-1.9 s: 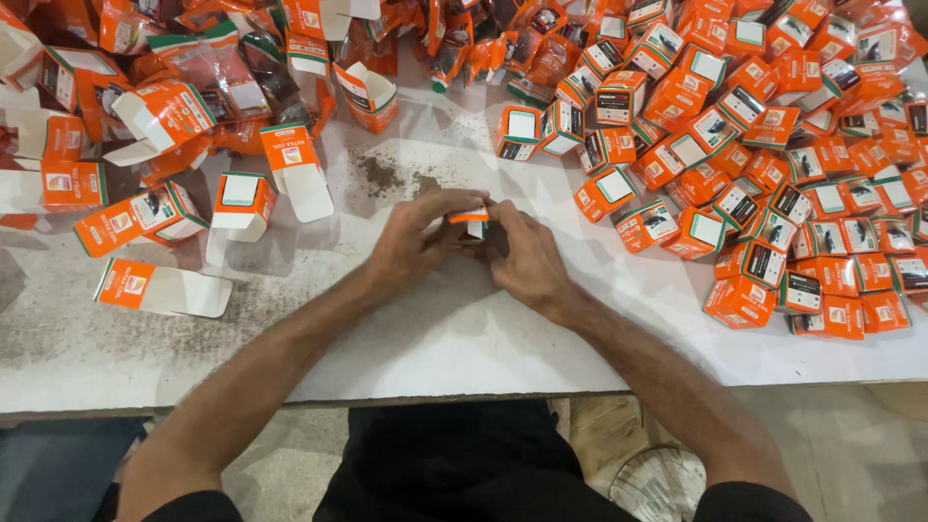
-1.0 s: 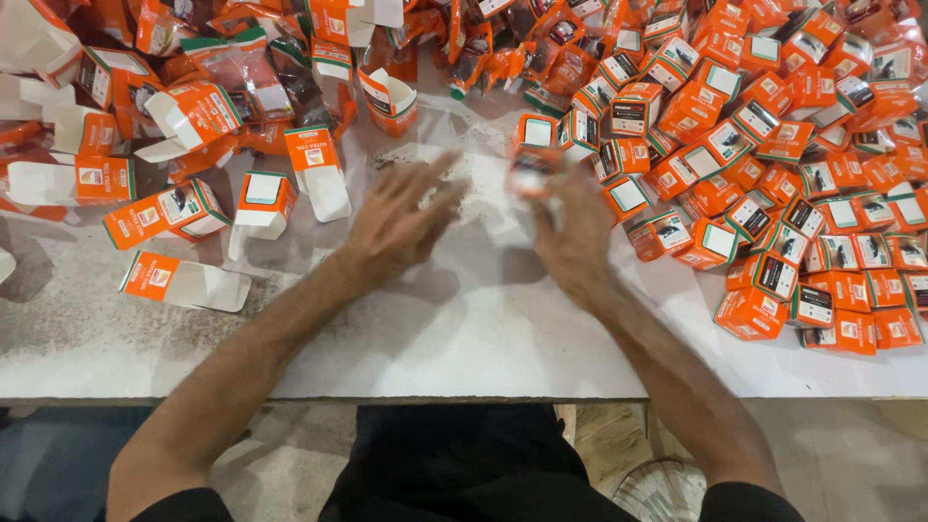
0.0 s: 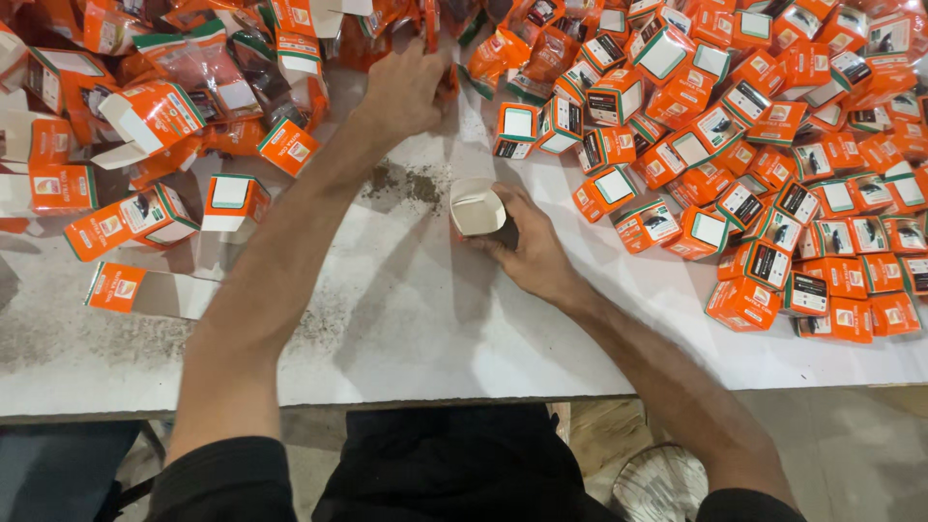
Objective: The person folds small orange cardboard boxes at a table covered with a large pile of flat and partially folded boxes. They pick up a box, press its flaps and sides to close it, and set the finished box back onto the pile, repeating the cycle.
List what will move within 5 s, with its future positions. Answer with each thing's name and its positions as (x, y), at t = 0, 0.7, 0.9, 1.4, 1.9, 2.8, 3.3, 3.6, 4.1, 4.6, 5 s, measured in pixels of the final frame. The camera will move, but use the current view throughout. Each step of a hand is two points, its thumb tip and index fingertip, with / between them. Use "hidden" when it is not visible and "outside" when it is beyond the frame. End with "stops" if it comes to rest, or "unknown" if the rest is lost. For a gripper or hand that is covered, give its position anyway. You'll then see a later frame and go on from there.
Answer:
small orange cardboard box: (477, 212) (467, 222) (474, 218) (466, 214) (459, 213) (467, 216) (458, 207) (644, 44) stops
small orange cardboard box: hidden hidden hidden hidden (358, 103) (358, 103) (358, 103) (384, 101) (477, 207) (466, 219) (464, 216)
orange plastic pouch: (436, 51) (472, 216) (476, 205) (468, 213) hidden hidden hidden hidden hidden hidden hidden
orange plastic pouch: (496, 58) (496, 58) (496, 58) (496, 58) (496, 58) (496, 58) (496, 58) (496, 58) (505, 46) (426, 175) (458, 210)
left hand: (451, 91)/(450, 65) (467, 241)/(472, 210) (475, 219)/(472, 204) (467, 203)/(471, 185) (458, 196)/(454, 194) (458, 231)/(459, 220) (443, 231)/(452, 200) (377, 108)/(371, 85) (513, 66)/outside (436, 193)/(421, 178) (466, 232)/(463, 205)
right hand: (473, 240)/(480, 194) (480, 246)/(471, 204) (476, 245)/(474, 195) (475, 244)/(492, 189) (491, 240)/(474, 199) (476, 242)/(490, 203) (486, 224)/(488, 203) (501, 190)/(552, 125) (475, 235)/(496, 181) (464, 251)/(474, 202) (480, 243)/(473, 197)

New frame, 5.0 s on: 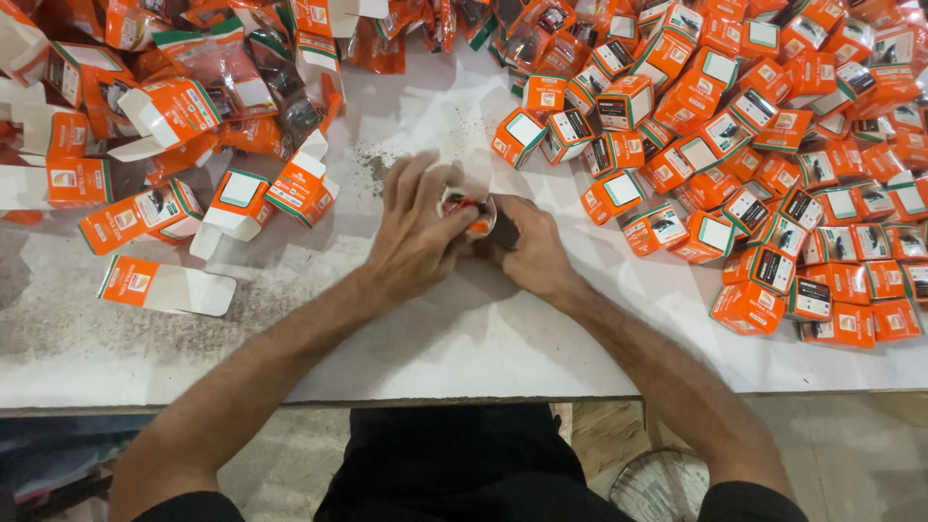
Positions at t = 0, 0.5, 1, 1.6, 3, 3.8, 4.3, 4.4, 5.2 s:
small orange cardboard box: (473, 218) (469, 216) (468, 220) (471, 219) (572, 47) stops
small orange cardboard box: (302, 186) (302, 186) (302, 186) (302, 186) (480, 210) (472, 229) (459, 214) stops
orange plastic pouch: hidden hidden hidden hidden hidden (473, 214) (458, 205) (455, 206) hidden
left hand: (473, 234)/(472, 207) (464, 198)/(460, 192) (463, 198)/(462, 195) (467, 233)/(465, 216) (412, 181)/(411, 151) (458, 243)/(469, 212) (448, 208)/(441, 176) (448, 207)/(441, 177) (455, 209)/(461, 194)
right hand: (486, 245)/(481, 199) (477, 246)/(488, 193) (489, 248)/(481, 207) (478, 243)/(500, 203) (474, 246)/(487, 188) (490, 248)/(474, 187) (494, 253)/(484, 181) (485, 249)/(488, 180) (474, 249)/(472, 210)

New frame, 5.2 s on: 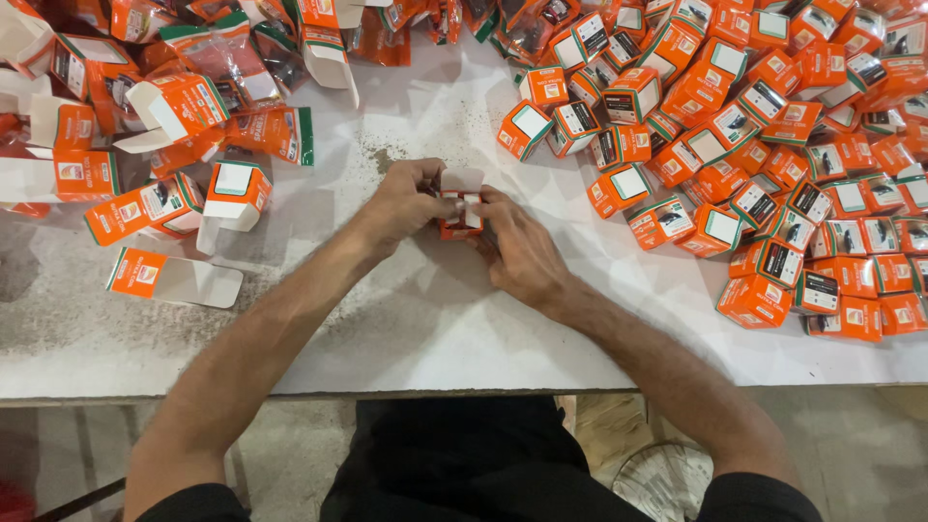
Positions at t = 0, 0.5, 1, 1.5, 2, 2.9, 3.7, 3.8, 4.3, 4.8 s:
small orange cardboard box: (461, 210) (468, 213) (476, 194) (604, 106) stops
small orange cardboard box: (235, 196) (235, 196) (235, 196) (462, 246) (471, 211) (475, 213) (473, 211) (468, 216) stops
orange plastic pouch: (271, 132) (271, 132) (271, 132) (271, 132) (299, 133) (471, 202) (464, 197) (460, 196) (466, 214) hidden
left hand: (461, 204)/(466, 190) (460, 231)/(464, 210) (418, 241)/(427, 204) (427, 263)/(455, 234) (293, 168)/(307, 138) (444, 238)/(471, 205) (469, 199)/(466, 192) (467, 201)/(466, 189) (460, 198)/(456, 203) (467, 241)/(473, 208)
right hand: (479, 244)/(477, 205) (484, 246)/(493, 200) (504, 212)/(505, 188) (461, 276)/(471, 195) (470, 241)/(481, 193) (473, 246)/(483, 214) (474, 240)/(492, 190) (477, 241)/(482, 194) (489, 243)/(484, 212) (482, 248)/(500, 193)

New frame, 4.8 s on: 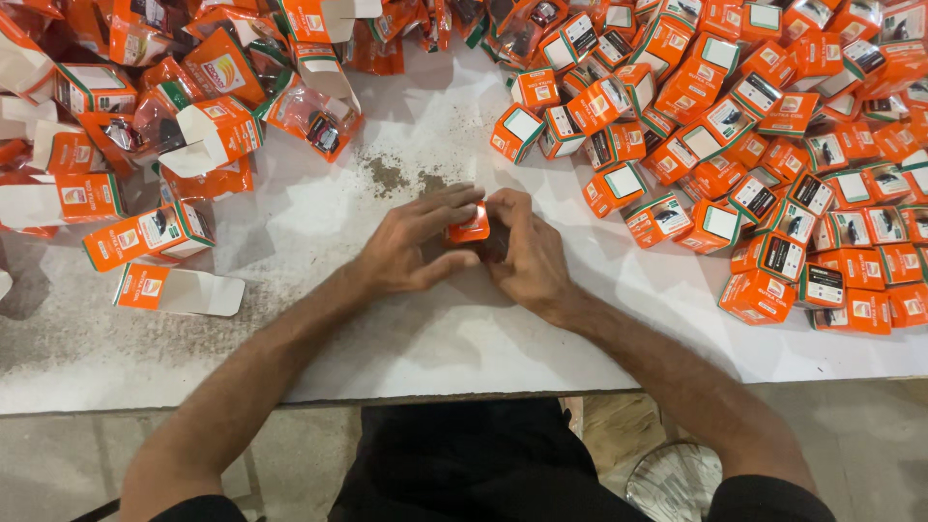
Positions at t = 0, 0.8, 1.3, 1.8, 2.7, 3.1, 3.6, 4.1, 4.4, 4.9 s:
small orange cardboard box: (468, 225) (474, 230) (466, 221) (653, 74) stops
small orange cardboard box: (215, 135) (215, 135) (215, 135) (212, 120) (468, 228) (476, 234) (478, 227) (461, 220) (457, 224) (462, 232)
orange plastic pouch: (310, 115) (310, 115) (310, 115) (310, 115) (403, 148) (460, 222) (474, 215) (465, 222) (455, 223) hidden
left hand: (467, 246)/(472, 213) (445, 252)/(468, 238) (461, 253)/(469, 201) (246, 136)/(210, 99) (400, 177)/(402, 150) (453, 245)/(475, 212) (472, 215)/(468, 204) (462, 207)/(459, 197) (441, 206)/(450, 210) (466, 249)/(469, 220)
right hand: (483, 252)/(499, 197) (484, 249)/(490, 214) (490, 254)/(488, 231) (482, 222)/(520, 151) (474, 262)/(471, 215) (478, 257)/(472, 217) (476, 254)/(472, 213) (477, 253)/(481, 202) (480, 254)/(470, 216) (481, 256)/(490, 213)

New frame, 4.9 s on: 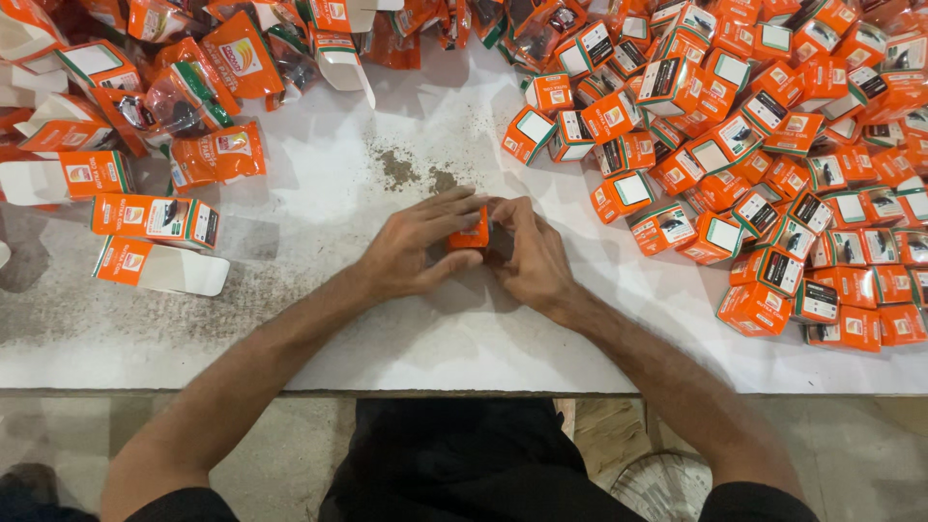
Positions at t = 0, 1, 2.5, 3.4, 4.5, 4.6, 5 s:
small orange cardboard box: (470, 231) (635, 40) hidden hidden hidden hidden hidden
small orange cardboard box: (339, 61) (336, 51) (468, 216) (458, 217) (474, 229) stops
left hand: (472, 247)/(476, 219) (381, 81)/(396, 57) (469, 224)/(467, 203) (437, 203)/(450, 198) (452, 257)/(456, 244) (450, 252)/(460, 243) (454, 275)/(487, 242)
right hand: (484, 256)/(496, 213) (510, 203)/(564, 133) (485, 255)/(478, 197) (478, 248)/(468, 212) (481, 252)/(484, 195) (497, 259)/(480, 188) (490, 252)/(470, 186)

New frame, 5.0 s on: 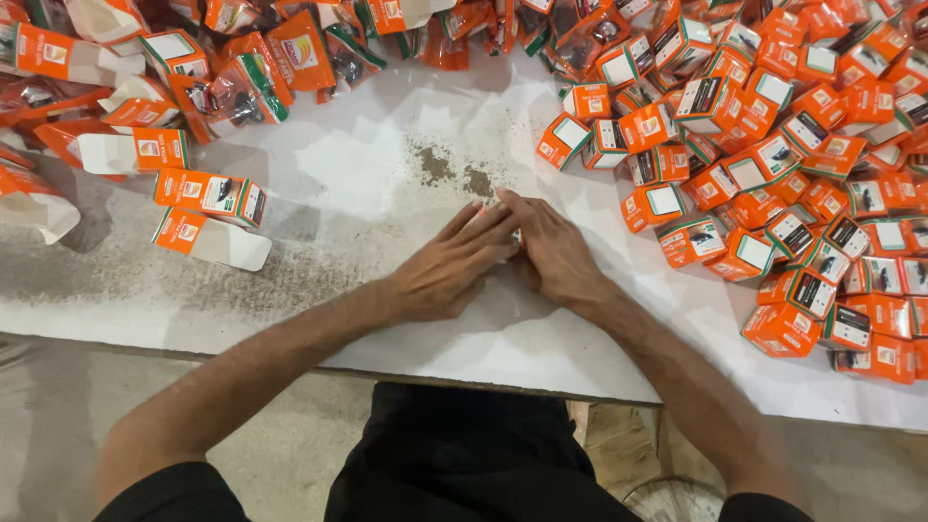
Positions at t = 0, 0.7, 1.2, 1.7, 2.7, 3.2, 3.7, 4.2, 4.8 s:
small orange cardboard box: (510, 232) (610, 69) stops
small orange cardboard box: (400, 15) (507, 144) (531, 147) (521, 206) (513, 226) (508, 210) (502, 211) (511, 213) (517, 220)
orange plastic pouch: hidden (444, 47) (444, 47) (445, 43) (505, 214) (508, 215) hidden hidden hidden
left hand: (481, 275)/(517, 245) (496, 206)/(515, 179) (531, 168)/(530, 120) (437, 77)/(458, 9) (489, 243)/(505, 210) (505, 202)/(501, 192) (495, 196)/(501, 196) (501, 234)/(509, 206) (483, 252)/(507, 231)
right hand: (518, 256)/(504, 190) (511, 222)/(551, 150) (513, 224)/(556, 153) (507, 231)/(533, 182) (515, 244)/(509, 201) (512, 243)/(535, 191) (517, 243)/(515, 203) (512, 243)/(535, 205) (513, 241)/(519, 187)

